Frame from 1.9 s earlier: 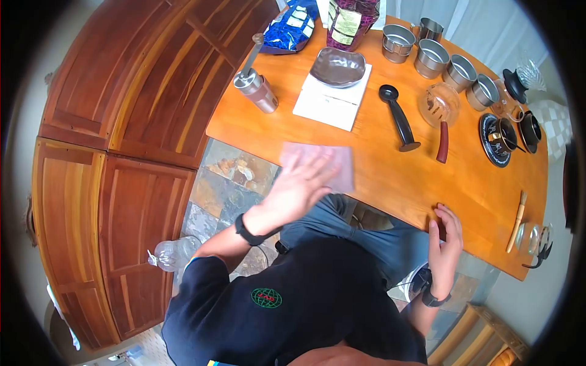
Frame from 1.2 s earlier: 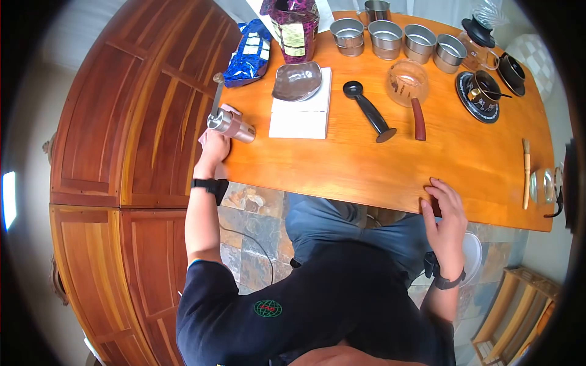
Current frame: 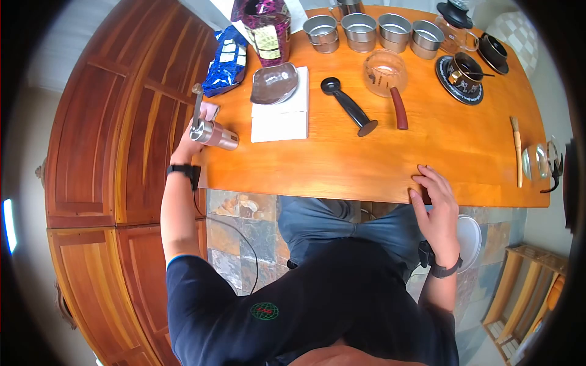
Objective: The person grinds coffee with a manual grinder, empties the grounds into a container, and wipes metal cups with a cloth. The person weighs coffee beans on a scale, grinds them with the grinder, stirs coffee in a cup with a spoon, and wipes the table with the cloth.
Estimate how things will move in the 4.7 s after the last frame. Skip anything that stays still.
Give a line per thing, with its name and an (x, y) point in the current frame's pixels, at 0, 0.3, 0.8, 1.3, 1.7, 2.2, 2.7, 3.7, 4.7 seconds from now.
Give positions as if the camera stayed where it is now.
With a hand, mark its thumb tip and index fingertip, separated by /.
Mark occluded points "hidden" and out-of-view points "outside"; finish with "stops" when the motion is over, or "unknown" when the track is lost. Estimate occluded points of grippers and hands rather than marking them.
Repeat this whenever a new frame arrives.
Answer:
pink-grey cloth: (208, 115) (207, 160) (295, 177) (387, 182) (486, 158) (495, 109) (468, 155) (311, 164) (395, 173)
left hand: (211, 126)/(212, 121) (209, 168)/(205, 155) (299, 192)/(297, 170) (360, 200)/(371, 174) (313, 175)/(314, 159) (313, 173)/(315, 161) (322, 179)/(329, 163) (322, 204)/(317, 172) (373, 223)/(392, 196)
right hand: (418, 191)/(420, 180) (419, 192)/(423, 182) (410, 204)/(415, 190) (405, 214)/(410, 185) (477, 188)/(490, 171) (489, 121)/(494, 122) (457, 180)/(468, 167) (325, 206)/(325, 187) (390, 224)/(397, 195)

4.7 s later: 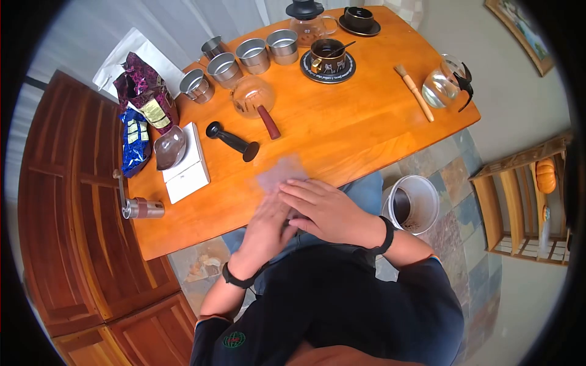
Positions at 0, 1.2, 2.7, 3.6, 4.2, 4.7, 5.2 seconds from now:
pink-grey cloth: (283, 178) (366, 121) (366, 134) (365, 133) (364, 133) (364, 132) (355, 140)
steel cup with brown band: (225, 70) (225, 70) (227, 68) (222, 63) (211, 53) (204, 53) (219, 142)
left hand: (290, 228)/(292, 197) (230, 218)/(215, 195) (233, 79)/(212, 58) (233, 72)/(207, 48) (220, 55)/(193, 49) (182, 42)/(209, 43) (194, 153)/(211, 117)
right hand: (296, 222)/(287, 195) (355, 141)/(368, 115) (348, 163)/(365, 131) unknown

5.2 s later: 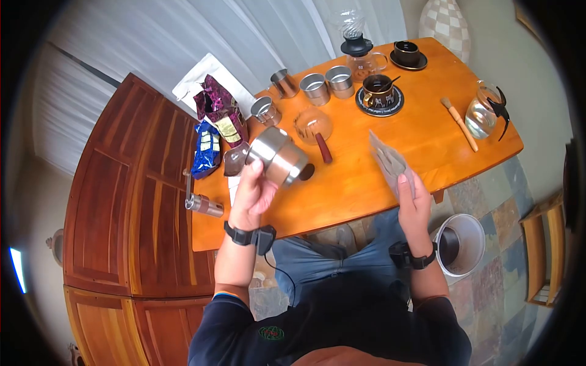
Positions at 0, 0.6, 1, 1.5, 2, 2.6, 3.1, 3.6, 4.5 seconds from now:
pink-grey cloth: (392, 167) (276, 199) (283, 203) (290, 195) (287, 197) (307, 218) (299, 241) (314, 213) (311, 190)
steel cup with brown band: (277, 156) (270, 213) (269, 207) (275, 205) (275, 208) (269, 212) (272, 211) (261, 198) (277, 200)
left hand: (256, 159)/(273, 136) (265, 214)/(280, 186) (263, 216)/(269, 182) (270, 213)/(271, 181) (266, 213)/(273, 182) (233, 217)/(274, 180) (237, 216)/(278, 182) (234, 204)/(256, 176) (244, 203)/(262, 183)
right hand: (399, 178)/(395, 166) (295, 237)/(281, 211) (301, 233)/(290, 211) (303, 221)/(293, 198) (300, 229)/(288, 204) (309, 235)/(304, 203) (306, 247)/(289, 222) (330, 232)/(314, 202) (314, 221)/(311, 191)

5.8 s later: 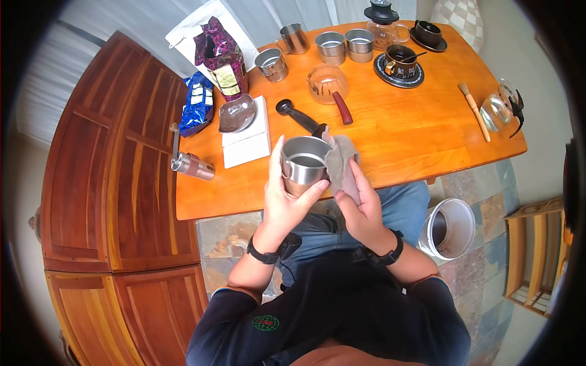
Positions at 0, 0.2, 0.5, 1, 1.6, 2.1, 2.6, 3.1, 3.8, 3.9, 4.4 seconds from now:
pink-grey cloth: (342, 165) (346, 165) (333, 171) (342, 170) (347, 166) (350, 172) (352, 170) (349, 163) (315, 161) (310, 161) (307, 164)
steel cup with brown band: (305, 166) (313, 170) (302, 164) (309, 170) (314, 167) (315, 169) (319, 169) (310, 168) (271, 177) (268, 175) (274, 187)
left hand: (326, 184)/(281, 138) (332, 192)/(289, 138) (324, 183)/(274, 138) (327, 201)/(295, 145) (334, 200)/(289, 143) (330, 197)/(294, 144) (323, 189)/(286, 142) (328, 193)/(297, 150) (291, 205)/(259, 153) (287, 200)/(253, 153) (272, 205)/(269, 155)
right hand: (339, 194)/(344, 158) (341, 189)/(347, 153) (335, 204)/(335, 168) (337, 196)/(343, 160) (342, 197)/(346, 163) (342, 197)/(349, 159) (341, 194)/(351, 156) (342, 199)/(347, 166) (323, 203)/(313, 171) (320, 205)/(308, 179) (307, 205)/(306, 170)

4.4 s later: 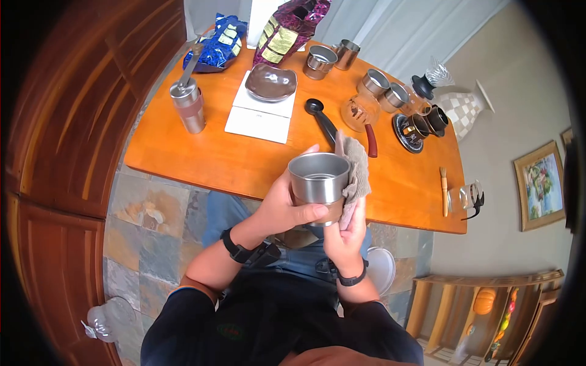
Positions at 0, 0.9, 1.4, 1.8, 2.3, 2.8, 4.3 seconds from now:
pink-grey cloth: (353, 178) (353, 197) (347, 195) (355, 186) (350, 193) (337, 201) (339, 199)
left hand: (325, 206)/(316, 148) (323, 224)/(313, 151) (319, 228)/(316, 158) (322, 217)/(313, 165) (327, 217)/(308, 151) (330, 216)/(304, 152) (334, 218)/(314, 158)
right hand: (331, 215)/(350, 183) (338, 235)/(345, 207) (333, 235)/(336, 206) (337, 227)/(351, 191) (330, 233)/(343, 202) (321, 233)/(337, 199) (328, 231)/(343, 197)

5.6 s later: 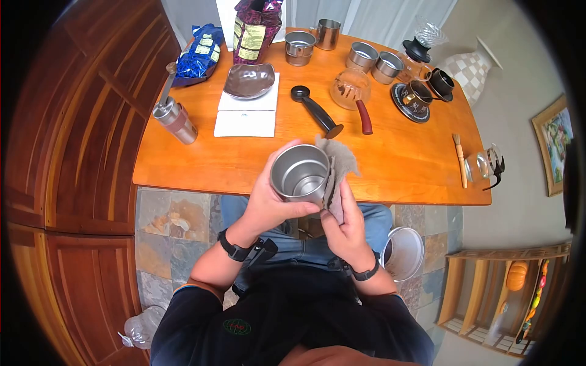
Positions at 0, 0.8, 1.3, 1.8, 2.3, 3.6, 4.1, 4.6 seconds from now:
pink-grey cloth: (337, 176) (314, 187) (310, 204) (305, 215) (326, 189) (314, 174) (397, 173) (419, 165)
steel cup with brown band: (300, 174) (280, 165) (280, 171) (279, 166) (268, 160) (282, 165) (281, 101) (349, 34)
left hand: (316, 206)/(294, 142) (258, 170)/(287, 139) (240, 165)/(295, 140) (249, 174)/(286, 135) (250, 168)/(263, 133) (278, 182)/(279, 150) (288, 108)/(267, 73) (374, 39)/(338, 10)
right hand: (327, 214)/(336, 176) (298, 227)/(317, 186) (313, 225)/(308, 177) (320, 231)/(290, 194) (328, 223)/(330, 173) (318, 216)/(308, 190) (397, 200)/(406, 172) (424, 182)/(426, 158)

